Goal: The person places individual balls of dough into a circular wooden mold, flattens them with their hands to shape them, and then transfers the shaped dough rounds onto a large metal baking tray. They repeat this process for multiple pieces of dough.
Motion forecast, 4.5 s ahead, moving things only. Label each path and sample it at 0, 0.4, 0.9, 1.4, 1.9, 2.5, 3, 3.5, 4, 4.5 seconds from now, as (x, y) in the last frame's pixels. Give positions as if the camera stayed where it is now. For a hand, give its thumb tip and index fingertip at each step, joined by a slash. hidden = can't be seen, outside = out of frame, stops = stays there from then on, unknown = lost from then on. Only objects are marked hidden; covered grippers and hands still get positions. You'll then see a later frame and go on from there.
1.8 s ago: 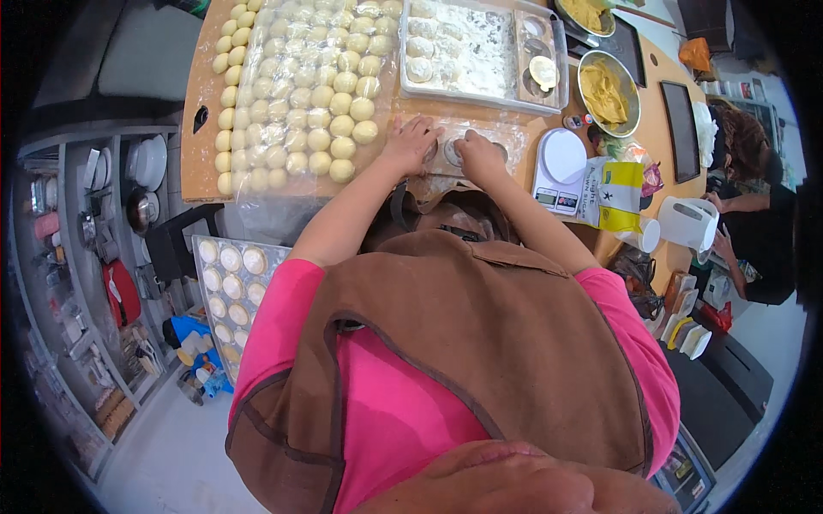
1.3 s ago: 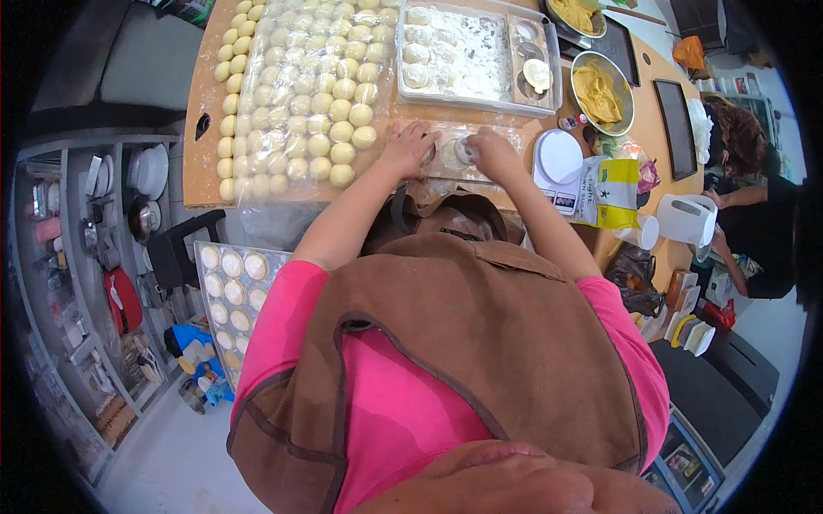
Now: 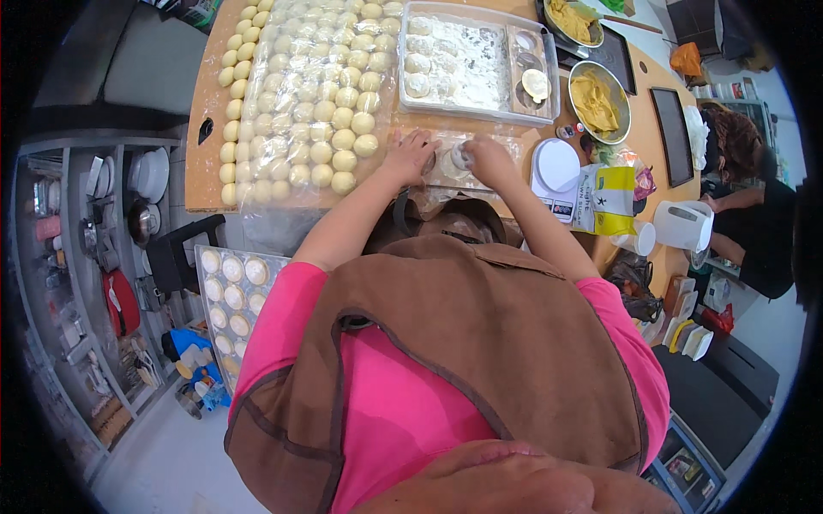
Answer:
wooden mold with three round holes: (453, 162) (452, 164) (451, 162) (453, 163) (452, 164) (451, 163) (452, 164) (456, 163) (418, 132) (220, 302)
small round dough press: (462, 157) (454, 163) (454, 165) (458, 167) (451, 166) (454, 164) (451, 165) (516, 141) (518, 166) hidden
left hand: (421, 182)/(438, 138) (420, 184)/(438, 138) (421, 183)/(438, 138) (422, 183)/(438, 137) (420, 184)/(438, 138) (420, 185)/(440, 137) (420, 183)/(439, 137) (420, 184)/(438, 141) (386, 187)/(369, 143) (279, 307)/(234, 321)
right hand: (474, 157)/(467, 149) (465, 165)/(460, 161) (464, 161)/(460, 158) (472, 163)/(464, 155) (467, 164)/(462, 162) (468, 162)/(461, 158) (464, 164)/(458, 161) (514, 145)/(517, 133) (516, 159)/(509, 151) (455, 155)/(448, 146)

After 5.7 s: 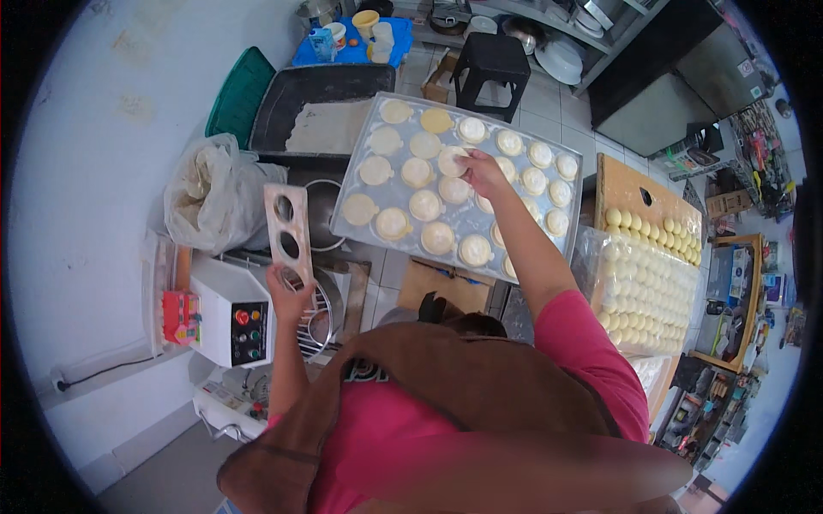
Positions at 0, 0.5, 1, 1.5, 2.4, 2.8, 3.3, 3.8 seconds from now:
wooden mold with three round holes: (289, 240) (290, 256) (291, 252) (286, 250) (433, 183) (585, 323) (573, 382) (569, 381)
floured piece of dough: (453, 161) (425, 147) (425, 151) (426, 148) hidden hidden hidden hidden
floured piece of dough: hidden hidden hidden hidden hidden hidden (639, 370) (622, 384)
left hand: (312, 280)/(279, 260) (317, 293)/(287, 274) (319, 290)/(287, 271) (312, 288)/(282, 270) (421, 242)/(414, 193) (552, 323)/(582, 303) (559, 364)/(582, 363) (560, 360)/(581, 366)
right hand: (457, 152)/(457, 148) (424, 137)/(426, 133) (426, 151)/(432, 142) (411, 166)/(423, 135) (594, 293)/(614, 289) (621, 389)/(625, 391) (639, 365)/(643, 368) (618, 388)/(630, 383)

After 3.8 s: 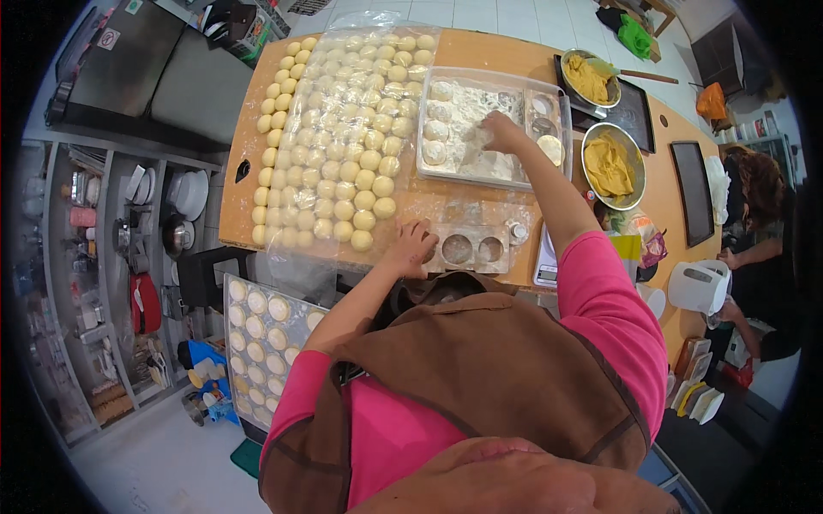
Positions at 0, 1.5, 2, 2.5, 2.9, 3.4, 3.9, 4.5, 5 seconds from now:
wooden mold with three round holes: (457, 249) (468, 231) stops
small round dough press: (518, 231) (518, 231) (531, 216) (464, 233) (464, 234) (464, 234) (473, 231) (465, 234) (466, 234)
floured piece of dough: (482, 135) (468, 230) stops
left hand: (424, 271)/(436, 235) (435, 250)/(445, 213) (437, 249)/(450, 208) unknown
right hand: (488, 138)/(482, 120) (476, 231)/(475, 213) (536, 218)/(536, 209) (479, 234)/(473, 226) (476, 235)/(472, 232) (474, 234)/(471, 231) (484, 228)/(481, 226) (474, 236)/(471, 233) (476, 234)/(472, 231)

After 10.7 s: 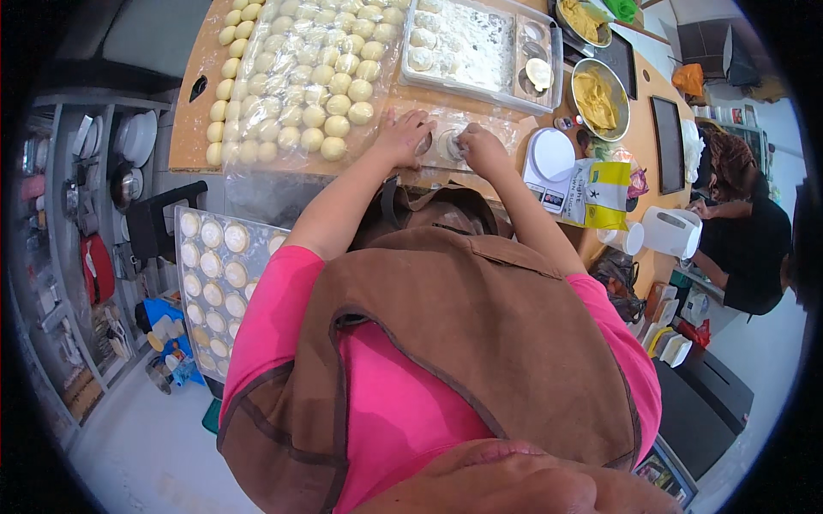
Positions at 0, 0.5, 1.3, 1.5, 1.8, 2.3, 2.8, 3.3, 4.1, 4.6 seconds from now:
wooden mold with three round holes: (450, 146) (450, 146) (450, 146) (452, 139) (418, 111) (222, 155) (198, 258) (238, 410) (330, 434) (331, 425)
small round dough press: (459, 145) (450, 145) (486, 115) (524, 115) (503, 143) (494, 145) stops
floured piece of dough: (446, 146) (446, 146) (446, 146) (446, 146) (446, 146) (448, 148) (443, 145) (417, 131) (202, 321) (204, 316)
right hand: (465, 144)/(461, 141) (461, 145)/(454, 144) (493, 126)/(490, 115) (530, 123)/(533, 109) (513, 144)/(511, 136) (444, 175)/(438, 139) (450, 140)/(445, 128) (414, 136)/(405, 127) (200, 331)/(197, 325) (200, 325)/(196, 317)

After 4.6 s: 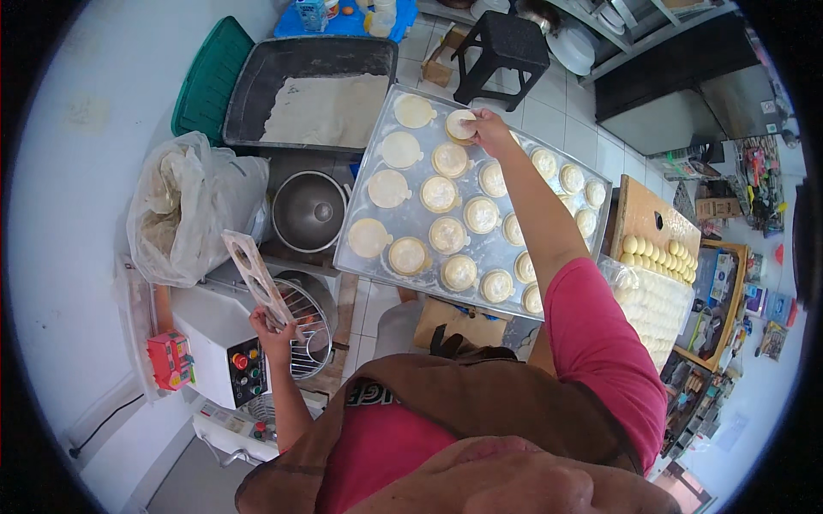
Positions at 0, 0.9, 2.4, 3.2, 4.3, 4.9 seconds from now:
wooden mold with three round holes: (260, 284) (259, 275) (588, 338) (570, 392) stops
floured piece of dough: hidden hidden hidden (618, 383) (612, 402) (572, 393)
left hand: (292, 322)/(261, 306) (294, 315)/(263, 297) (557, 343)/(588, 322) (562, 377)/(580, 377) (562, 378)/(583, 377) (567, 375)/(589, 376)
right hand: (457, 117)/(461, 109) (440, 150)/(455, 114) (584, 412)/(591, 411) (621, 379)/(626, 377) (607, 404)/(614, 402) (577, 400)/(581, 399)

